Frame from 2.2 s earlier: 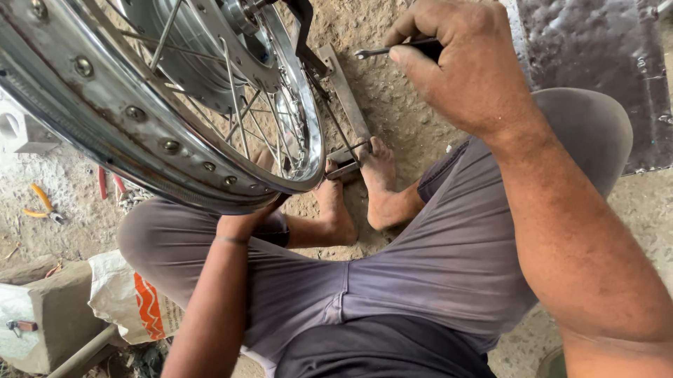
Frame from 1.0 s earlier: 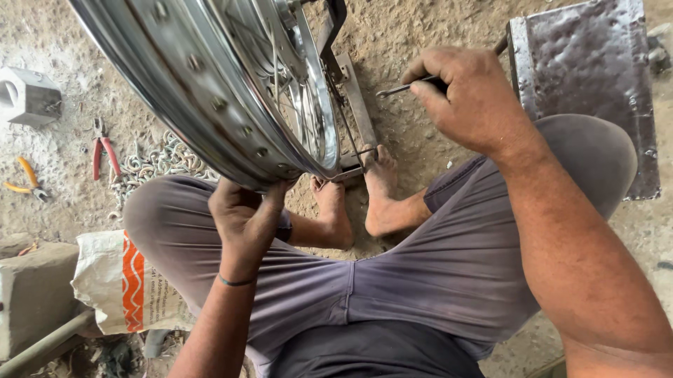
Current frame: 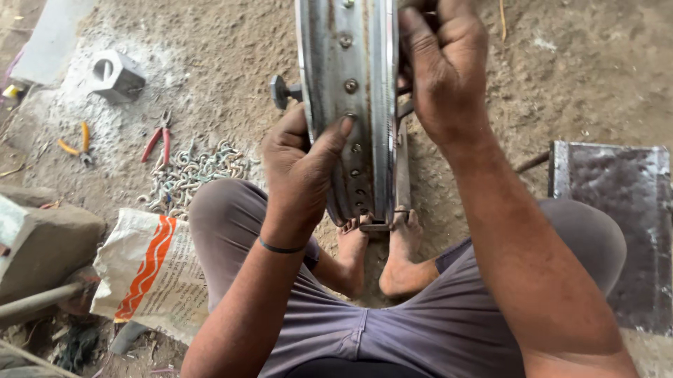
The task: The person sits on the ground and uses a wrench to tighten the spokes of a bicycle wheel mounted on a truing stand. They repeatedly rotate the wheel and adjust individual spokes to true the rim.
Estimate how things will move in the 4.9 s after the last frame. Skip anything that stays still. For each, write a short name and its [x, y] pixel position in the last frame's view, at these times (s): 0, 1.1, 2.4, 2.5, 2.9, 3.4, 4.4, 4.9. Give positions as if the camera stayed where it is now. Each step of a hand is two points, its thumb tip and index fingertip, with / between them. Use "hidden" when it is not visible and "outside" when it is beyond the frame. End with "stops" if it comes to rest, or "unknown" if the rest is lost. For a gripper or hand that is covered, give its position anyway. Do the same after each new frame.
chrome spoked wheel: [350, 94] [356, 56] [371, 132] [368, 130] [363, 112] [350, 105] [353, 96] [349, 97]
small metal spoke wrench: [419, 16] hidden [460, 176] [460, 176] [437, 177] [458, 123] [413, 87] [392, 104]
left hand: [347, 122]/[345, 112] [350, 121]/[356, 108] [318, 92]/[311, 110] [329, 97]/[323, 112] [339, 100]/[333, 107] [348, 112]/[350, 115] [346, 109]/[353, 109] [343, 112]/[351, 115]
right hand: [417, 34]/[406, 48] outside/[379, 8] unknown

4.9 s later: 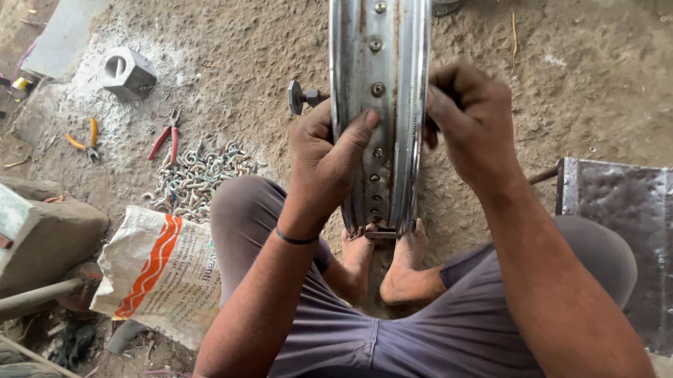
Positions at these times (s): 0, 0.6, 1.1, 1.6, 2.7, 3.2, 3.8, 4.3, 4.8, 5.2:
small metal spoke wrench: [433, 110] hidden hidden hidden [413, 36] hidden hidden hidden hidden hidden
left hand: [372, 115]/[378, 118] [372, 112]/[377, 108] [372, 113]/[376, 106] [372, 104]/[375, 101] [374, 106]/[380, 96] [363, 93]/[374, 90] [374, 83]/[384, 86] [372, 93]/[366, 76] [383, 119]/[391, 126] [389, 117]/[396, 131]
right hand: [417, 73]/[419, 82] [433, 105]/[421, 110] [422, 106]/[408, 107] [412, 146]/[398, 148] [457, 31]/[464, 34] [406, 69]/[426, 27] [438, 64]/[432, 68] [439, 90]/[438, 115] [435, 122]/[428, 123] [441, 93]/[435, 100]

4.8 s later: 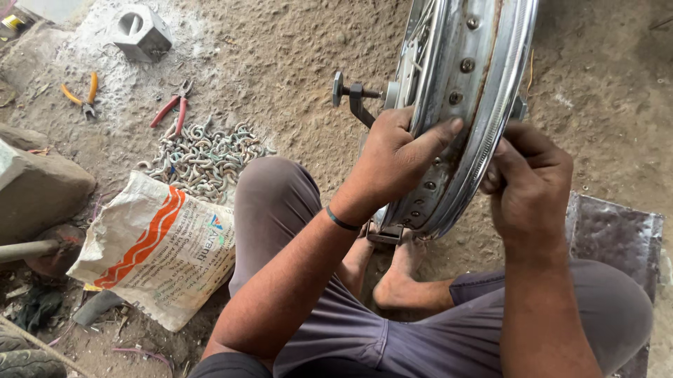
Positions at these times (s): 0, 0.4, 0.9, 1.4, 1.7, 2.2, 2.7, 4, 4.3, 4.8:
chrome spoked wheel: [461, 103] [456, 94] [466, 94] [461, 98] [465, 100] [468, 95] [463, 92] [469, 89] [464, 93] [468, 98]
left hand: [456, 123]/[455, 132] [460, 122]/[456, 138] [466, 136]/[461, 140] [461, 129]/[452, 124] [457, 124]/[445, 136] [463, 123]/[457, 121] [459, 127]/[459, 118] [465, 114]/[460, 113] [463, 116]/[464, 109] [467, 118]/[466, 113]
right hand: [500, 136]/[490, 136] [518, 109]/[508, 115] [512, 68]/[498, 59] [533, 121]/[541, 118] [523, 121]/[533, 123] [501, 65]/[492, 74] [534, 61]/[501, 84] [515, 116]/[492, 129] [507, 77]/[491, 85] [534, 59]/[503, 56]

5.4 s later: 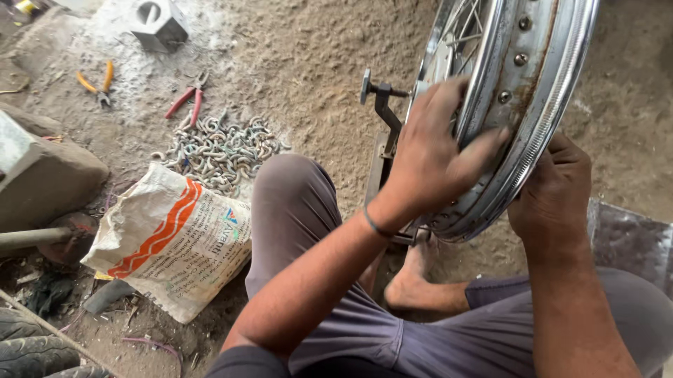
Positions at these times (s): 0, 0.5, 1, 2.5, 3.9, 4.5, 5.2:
chrome spoked wheel: [497, 107] [487, 106] [484, 109] [481, 103] [487, 100] [481, 105] [480, 103]
small metal spoke wrench: hidden hidden [554, 157] [567, 82] hidden hidden hidden
left hand: [498, 125]/[472, 97] [484, 123]/[479, 127] [478, 125]/[476, 123] [478, 142]/[473, 125] [479, 151]/[476, 137] [479, 142]/[472, 135] [480, 144]/[467, 130]
right hand: [529, 140]/[510, 147] [509, 146]/[503, 154] [521, 137]/[519, 151] [544, 84]/[556, 72] [531, 110]/[522, 117] [488, 156]/[474, 154] [558, 95]/[567, 91]

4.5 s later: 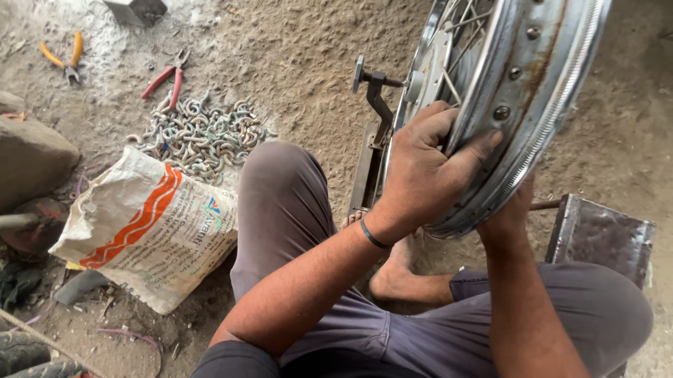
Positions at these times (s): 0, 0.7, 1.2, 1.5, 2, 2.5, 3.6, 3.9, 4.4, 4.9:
left hand: [492, 141]/[484, 133] [494, 143]/[479, 128] [494, 130]/[486, 129] [496, 129]/[483, 131] [500, 136]/[482, 122] [506, 128]/[493, 114] [503, 137]/[486, 133] [506, 136]/[492, 132] [503, 125]/[492, 129] [497, 131]/[481, 119]
right hand: [494, 155]/[480, 152] [575, 96]/[583, 92] [498, 160]/[482, 164] [488, 159]/[474, 163] [558, 93]/[569, 78] [565, 118]/[563, 117] [565, 125]/[566, 105] [536, 137]/[528, 134] [494, 148]/[497, 139] [543, 112]/[544, 92]

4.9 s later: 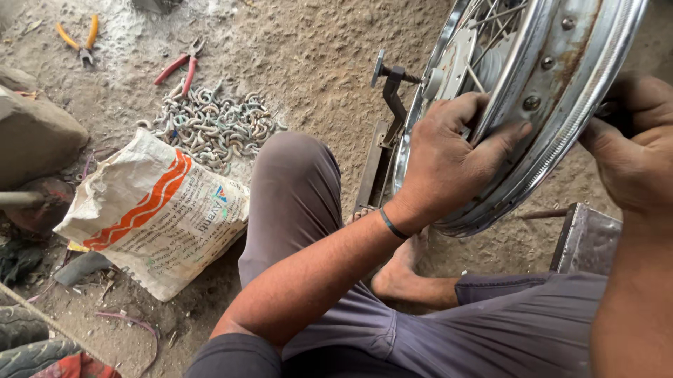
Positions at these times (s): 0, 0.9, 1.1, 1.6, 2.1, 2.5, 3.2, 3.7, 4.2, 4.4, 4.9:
chrome spoked wheel: [518, 103] [524, 104] [528, 84] [535, 82] [525, 92] [522, 97] [524, 89] [527, 91] [527, 110] [503, 113] [470, 119]
small metal spoke wrench: [604, 109] hidden hidden hidden hidden hidden hidden hidden [573, 150] hidden hidden
left hand: [526, 129]/[508, 114] [530, 133]/[529, 119] [534, 133]/[533, 123] [536, 130]/[522, 127] [543, 125]/[528, 127] [549, 120]/[523, 128] [544, 121]/[532, 113] [543, 119]/[532, 114] [557, 96]/[544, 47] outside/[556, 6] [389, 218]/[396, 208]
right hand: [575, 111]/[579, 90] [589, 124]/[585, 135] [588, 137]/[580, 130] [533, 156]/[516, 161] [527, 163]/[515, 162] [557, 153]/[540, 152] [596, 118]/[587, 121] [552, 135]/[547, 113] [560, 145]/[548, 150] [542, 131]/[525, 129] [508, 133]/[507, 116]

